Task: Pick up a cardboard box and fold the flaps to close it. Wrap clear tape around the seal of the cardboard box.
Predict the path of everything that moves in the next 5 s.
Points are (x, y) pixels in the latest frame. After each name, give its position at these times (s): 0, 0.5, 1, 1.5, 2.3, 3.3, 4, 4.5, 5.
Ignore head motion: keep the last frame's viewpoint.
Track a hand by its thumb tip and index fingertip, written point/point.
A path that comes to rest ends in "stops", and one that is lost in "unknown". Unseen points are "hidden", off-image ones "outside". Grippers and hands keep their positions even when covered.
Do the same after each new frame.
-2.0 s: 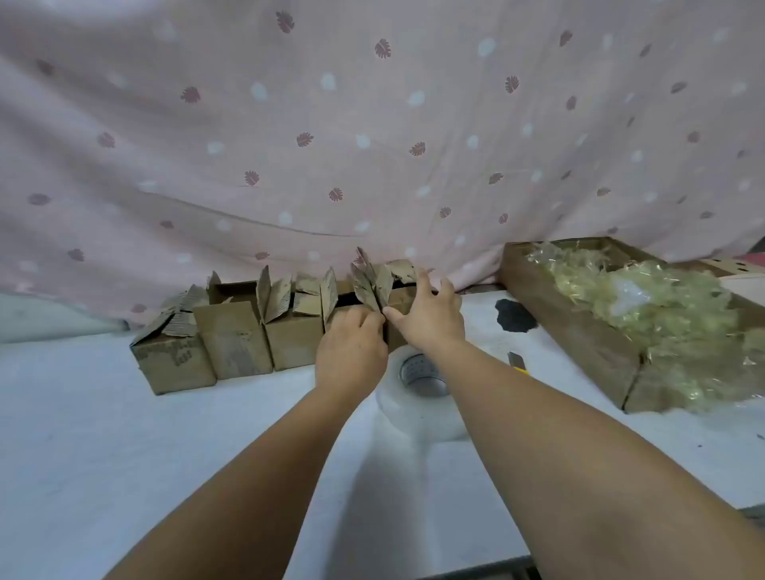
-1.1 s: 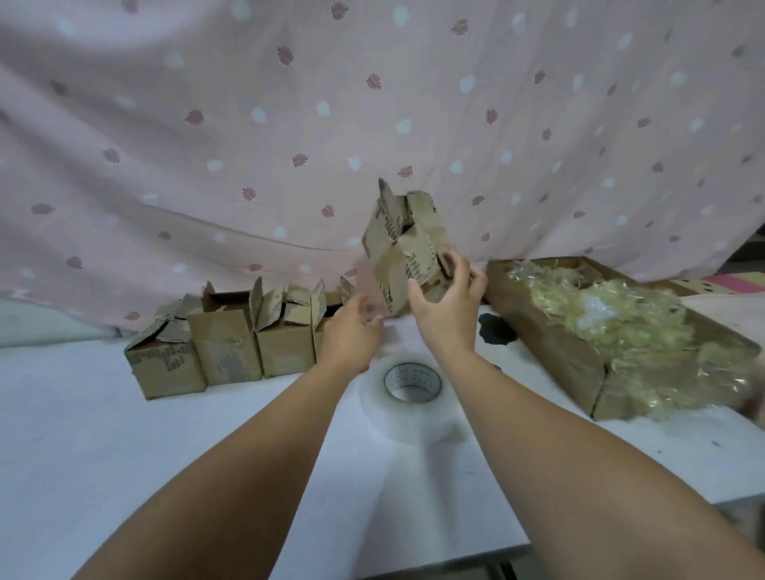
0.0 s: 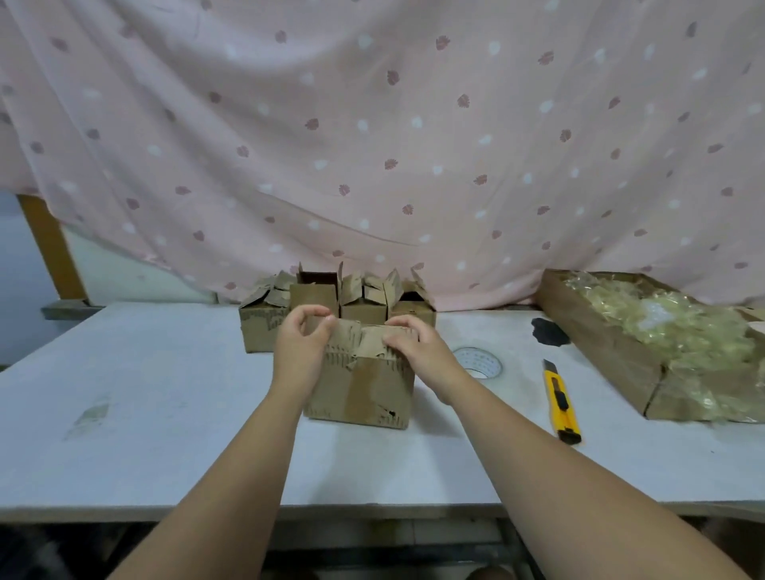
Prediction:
small brown cardboard box: (361, 377) (361, 372) (370, 370) (373, 370) (386, 375) (387, 364) (375, 357) stops
roll of clear tape: (476, 371) (476, 371) (476, 371) (477, 368) (473, 351) (420, 288) (401, 300) (389, 301) (405, 287)
left hand: (333, 316)/(334, 310) (333, 330)/(338, 333) (365, 344)/(370, 340) (365, 345)/(375, 339) (405, 358)/(402, 343) (389, 333)/(395, 328) (378, 278)/(386, 269) (367, 286)/(374, 291) (383, 269)/(391, 276)
right hand: (380, 337)/(379, 327) (386, 336)/(383, 330) (416, 316)/(411, 322) (433, 394)/(427, 351) (444, 309)/(441, 302) (395, 261)/(400, 257) (372, 286)/(378, 279) (378, 316)/(389, 272) (387, 294)/(403, 233)

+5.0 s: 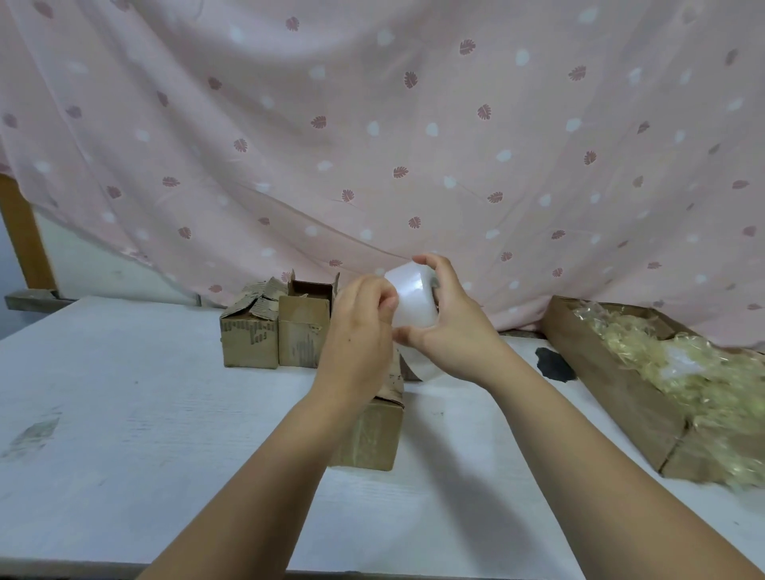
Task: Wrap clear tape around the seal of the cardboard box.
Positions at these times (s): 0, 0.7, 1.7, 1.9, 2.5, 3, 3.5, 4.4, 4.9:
roll of clear tape: (412, 321) (482, 406) (509, 402) (504, 400) (444, 387) (436, 386) (439, 378) (453, 391) (454, 411)
left hand: (387, 294)/(396, 304) (463, 339)/(461, 347) (476, 329)/(465, 338) (481, 301)/(474, 314) (313, 338)/(318, 355) (307, 360)/(314, 366) (306, 346)/(312, 355) (322, 370)/(325, 376) (320, 375)/(321, 386)
right hand: (388, 322)/(412, 253) (449, 376)/(471, 324) (487, 417)/(514, 382) (496, 408)/(501, 364) (470, 387)/(456, 327) (462, 383)/(447, 327) (470, 371)/(449, 317) (482, 384)/(454, 337) (478, 406)/(460, 357)

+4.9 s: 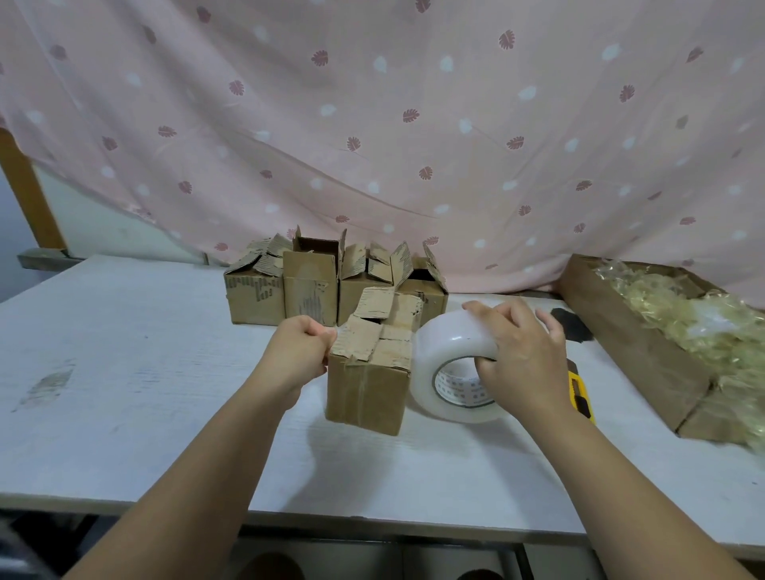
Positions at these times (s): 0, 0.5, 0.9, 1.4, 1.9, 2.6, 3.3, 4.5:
small brown cardboard box: (373, 362) (372, 365) (385, 364) (378, 358) (382, 356) (363, 353) (321, 353) (316, 361)
roll of clear tape: (463, 367) (458, 377) (456, 377) (458, 378) (464, 375) (455, 339) (409, 317) (434, 331)
left hand: (325, 331)/(326, 341) (334, 352)/(329, 343) (399, 321)/(388, 306) (406, 394)/(377, 353) (414, 375)/(384, 329) (382, 361)/(353, 328) (302, 327)/(302, 335) (292, 331)/(297, 371)
right hand: (488, 364)/(471, 313) (480, 362)/(460, 310) (478, 363)/(458, 312) (469, 366)/(460, 307) (467, 385)/(491, 351) (473, 333)/(488, 293) (414, 330)/(431, 318) (427, 365)/(430, 342)

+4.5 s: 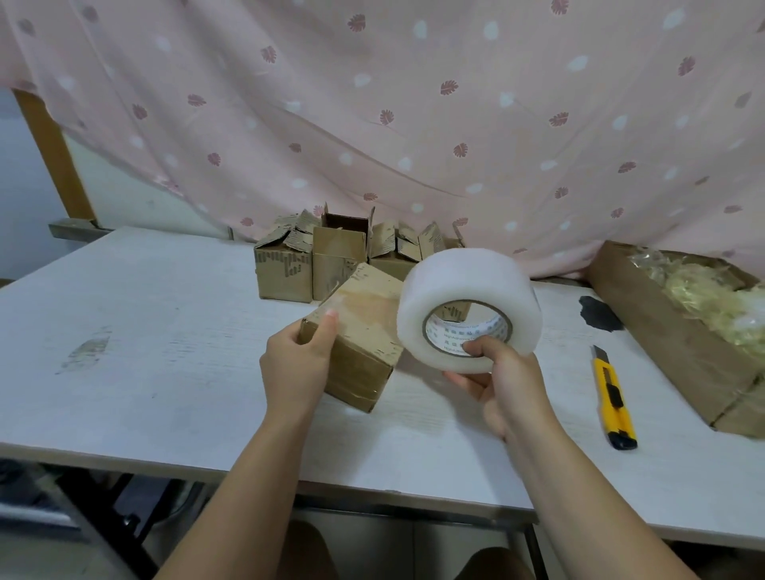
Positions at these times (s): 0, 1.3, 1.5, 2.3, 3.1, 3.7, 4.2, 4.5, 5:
small brown cardboard box: (356, 337) (392, 330) (406, 339) (398, 359) (397, 352) (401, 351) (397, 350) (385, 343) (405, 354)
roll of clear tape: (469, 313) (485, 298) (474, 273) (399, 267) (506, 302) (502, 326) (509, 324) (513, 353) (513, 335)
left hand: (326, 307)/(331, 347) (430, 336)/(389, 284) (429, 326)/(389, 288) (401, 338)/(379, 302) (383, 338)/(370, 301) (419, 327)/(412, 315) (441, 352)/(419, 292) (417, 331)/(388, 281) (430, 336)/(400, 265)
right hand: (460, 347)/(464, 324) (482, 322)/(492, 312) (466, 302)/(482, 283) (413, 289)/(421, 275) (524, 300)/(534, 293) (520, 335)/(531, 307) (526, 317)/(545, 296) (533, 342)/(548, 313) (526, 316)/(549, 288)

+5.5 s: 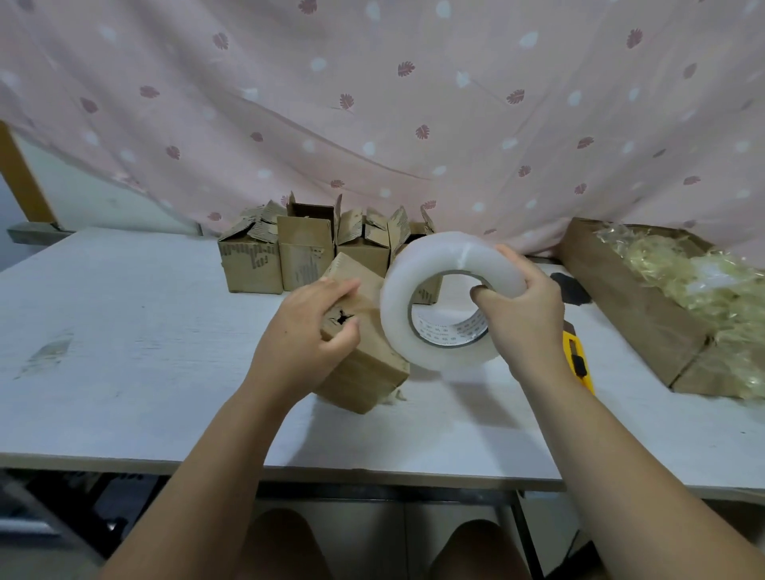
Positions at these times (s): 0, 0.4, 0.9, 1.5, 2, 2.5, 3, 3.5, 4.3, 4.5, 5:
small brown cardboard box: (355, 335) (355, 337) (353, 346) (362, 358) (366, 358) (370, 358) (376, 354) (354, 332) (368, 354) stops
roll of clear tape: (452, 301) (457, 303) (465, 317) (474, 319) (486, 334) (489, 364) (483, 366) (454, 315) (364, 256) (381, 258) (378, 259)
left hand: (356, 314)/(360, 275) (340, 315)/(354, 286) (318, 324)/(333, 301) (327, 332)/(343, 314) (325, 335)/(340, 317) (324, 337)/(340, 318) (423, 349)/(382, 315) (394, 338)/(370, 294) (362, 330)/(356, 311) (361, 326)/(350, 285) (358, 326)/(351, 292)
right hand: (473, 288)/(479, 241) (482, 289)/(466, 254) (484, 293)/(484, 247) (495, 289)/(488, 237) (505, 307)/(502, 250) (510, 338)/(504, 287) (502, 341)/(490, 293) (479, 298)/(476, 234) (373, 287)/(381, 272) (385, 288)/(386, 278) (395, 280)/(396, 268)

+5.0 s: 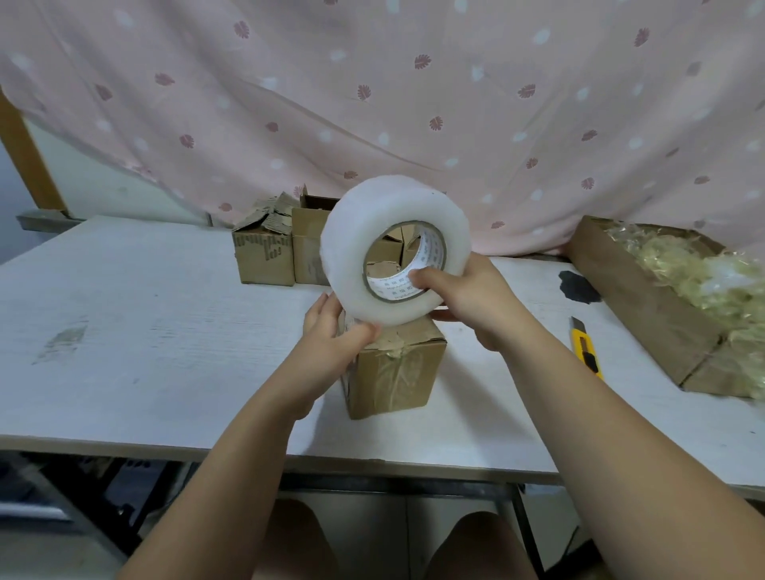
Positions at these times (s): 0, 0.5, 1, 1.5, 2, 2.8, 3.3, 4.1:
small brown cardboard box: (388, 349) (388, 341) (387, 341) (389, 336) (389, 334) (368, 332) (359, 321) (353, 311)
roll of clear tape: (396, 251) (488, 288) (483, 324) (477, 328) (486, 331) (490, 318) (488, 319) (488, 325)
left hand: (377, 317)/(369, 284) (373, 321)/(377, 296) (370, 321)/(380, 296) (444, 354)/(408, 301) (441, 364)/(394, 326) (411, 355)/(374, 315) (407, 317)/(387, 301) (375, 337)/(390, 307)
right hand: (412, 272)/(413, 261) (503, 288)/(507, 273) (494, 325)/(499, 313) (489, 331)/(501, 313) (424, 300)/(412, 284) (447, 357)/(448, 295) (437, 344)/(448, 302) (505, 320)/(507, 273)

